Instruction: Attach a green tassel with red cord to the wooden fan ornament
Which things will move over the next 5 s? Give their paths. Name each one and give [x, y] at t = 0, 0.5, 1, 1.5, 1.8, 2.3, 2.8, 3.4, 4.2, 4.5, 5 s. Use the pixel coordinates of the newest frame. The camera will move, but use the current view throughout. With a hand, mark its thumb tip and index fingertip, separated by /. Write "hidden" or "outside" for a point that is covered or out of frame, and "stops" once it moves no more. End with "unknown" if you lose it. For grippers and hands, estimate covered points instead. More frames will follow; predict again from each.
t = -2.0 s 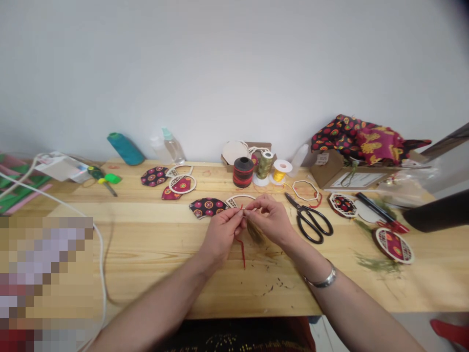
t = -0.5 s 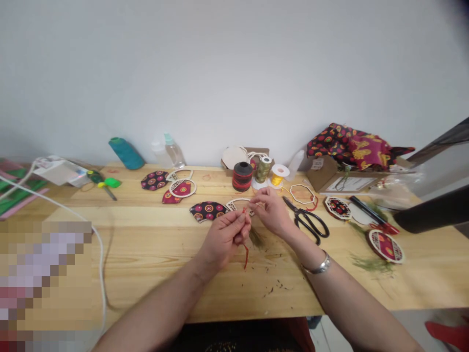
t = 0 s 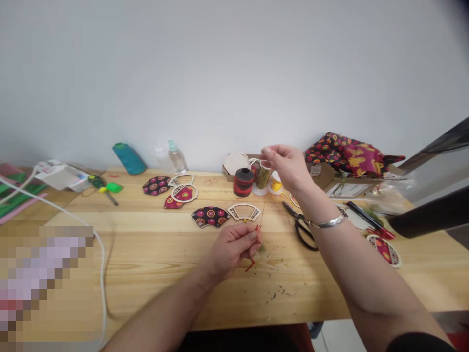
red cord: [252, 254] [253, 252] [249, 247] [251, 248] [254, 248] [255, 244] [252, 247] [250, 248] [280, 201] [258, 222] [251, 238]
left hand: [260, 233]/[259, 244] [258, 229]/[256, 241] [253, 219]/[251, 225] [258, 222]/[259, 231] [261, 226]/[265, 236] [261, 224]/[265, 230] [262, 225]/[263, 231] [260, 226]/[261, 235] [254, 223]/[255, 217] [258, 220]/[268, 231] [255, 221]/[255, 226]
right hand: [262, 147]/[264, 154] [306, 61]/[296, 71] [326, 115]/[329, 99] [258, 215]/[253, 215] [260, 227]/[256, 220] [260, 217]/[262, 220] [261, 210]/[261, 216] [255, 220]/[257, 222] [285, 193]/[286, 197] [262, 217]/[261, 223] [254, 249]/[255, 260]

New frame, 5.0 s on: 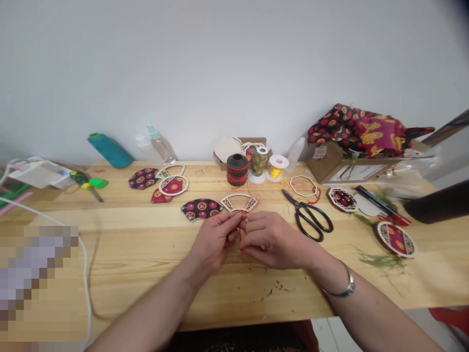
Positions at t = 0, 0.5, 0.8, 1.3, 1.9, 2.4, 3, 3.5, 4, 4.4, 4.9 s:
red cord: [241, 235] [237, 254] [235, 260] [235, 259] [231, 257] stops
black scissors: [308, 214] [308, 214] [308, 214] [308, 214] [302, 212] [304, 213] [286, 232] [275, 237] stops
left hand: [246, 215]/[247, 220] [245, 214]/[245, 220] [245, 216]/[246, 219] [251, 226]/[253, 234] [247, 218]/[248, 221] [245, 218]/[247, 221] [242, 213]/[243, 217] [243, 221]/[244, 233] stops
right hand: [244, 247]/[246, 259] [239, 279]/[239, 285] [240, 294]/[241, 293] [251, 226]/[242, 228] [305, 215]/[303, 218] [315, 222]/[313, 215] [268, 238]/[284, 239] [261, 250]/[281, 244] [259, 248]/[279, 242] [261, 244]/[275, 245] [263, 242]/[271, 245]

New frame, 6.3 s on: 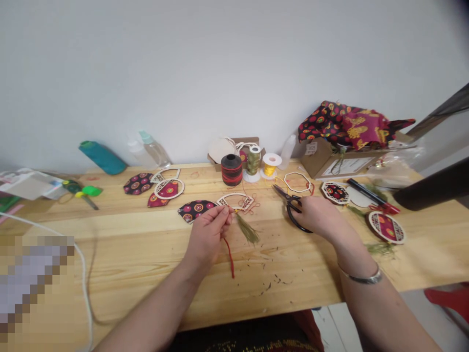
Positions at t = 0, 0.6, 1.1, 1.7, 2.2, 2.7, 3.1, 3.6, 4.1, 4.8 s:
red cord: [229, 246] [222, 242] [219, 245] [227, 252] [233, 249] [224, 234] [225, 236] [224, 237] [231, 210] [231, 208]
black scissors: [294, 207] [299, 210] [299, 211] [304, 210] stops
left hand: [235, 208]/[234, 212] [224, 203]/[225, 206] [225, 204]/[230, 208] [243, 213]/[241, 220] [243, 214]/[246, 213] [224, 204]/[225, 205] [225, 205]/[226, 206] [225, 205]/[225, 206] [232, 207]/[232, 204] [235, 208]/[236, 204]
right hand: [292, 208]/[301, 213] [301, 212]/[307, 212] [304, 209]/[311, 207] [236, 217]/[233, 215] [241, 207]/[241, 213] [248, 198]/[261, 219] [237, 213]/[232, 214] [239, 209]/[237, 214] [237, 208]/[238, 212] [233, 213]/[233, 218]

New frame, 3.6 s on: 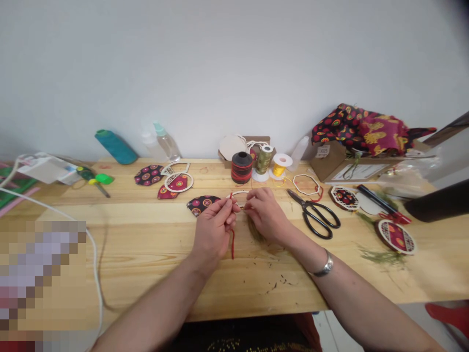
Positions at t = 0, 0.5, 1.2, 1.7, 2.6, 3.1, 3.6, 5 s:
red cord: [233, 233] [242, 207] [242, 205] [243, 206] [255, 207] [272, 194] [251, 215] [243, 252]
left hand: [238, 201]/[236, 202] [243, 204]/[242, 201] [246, 205]/[247, 202] [248, 206]/[247, 204] [253, 214]/[258, 212] [246, 208]/[250, 201] [255, 210]/[264, 223] [251, 210]/[252, 215]
right hand: [248, 207]/[245, 212] [248, 205]/[249, 210] [244, 210]/[243, 215] [248, 203]/[246, 203] [257, 197]/[259, 200] [310, 173]/[309, 183] [259, 213]/[257, 219] [254, 308]/[251, 309]

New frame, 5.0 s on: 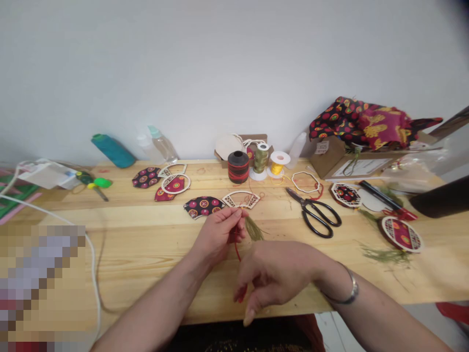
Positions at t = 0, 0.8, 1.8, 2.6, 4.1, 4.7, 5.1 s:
red cord: [238, 254] [239, 253] [240, 253] [236, 246] stops
black scissors: [314, 210] [314, 210] [314, 210] [306, 211] [275, 230] [272, 229] [272, 228]
left hand: [247, 211]/[247, 216] [245, 211]/[251, 222] [251, 222]/[254, 223] [247, 212]/[246, 218] [244, 210]/[244, 211] [244, 214]/[247, 220] [245, 214]/[247, 218]
right hand: [248, 312]/[245, 313] [248, 221]/[239, 215] [248, 213]/[248, 219] [315, 210]/[312, 210] [263, 242]/[277, 239] [262, 238]/[274, 240] [263, 235]/[267, 242]

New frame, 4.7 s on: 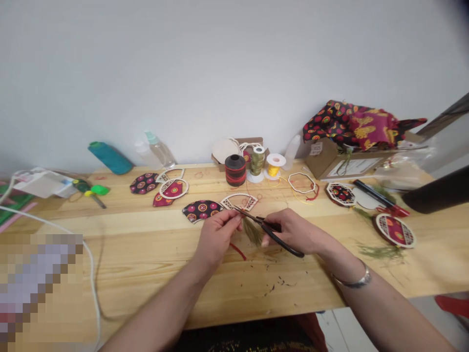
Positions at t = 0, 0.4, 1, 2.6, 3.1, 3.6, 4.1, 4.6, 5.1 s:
black scissors: [269, 230] [269, 229] [268, 226] [304, 208] [307, 211] [310, 214] stops
left hand: [242, 217]/[245, 222] [243, 216]/[245, 221] [244, 215]/[245, 217] [238, 208]/[236, 213] [238, 206]/[235, 213] [242, 208]/[241, 213] [244, 210]/[242, 213] [248, 216]/[248, 222] [249, 216]/[247, 225]
right hand: [260, 239]/[272, 241] [261, 236]/[266, 243] [264, 232]/[263, 240] [307, 210]/[309, 210] [267, 208]/[268, 215] [246, 206]/[250, 211] [241, 227]/[239, 232] [245, 216]/[247, 218] [249, 210]/[249, 214]

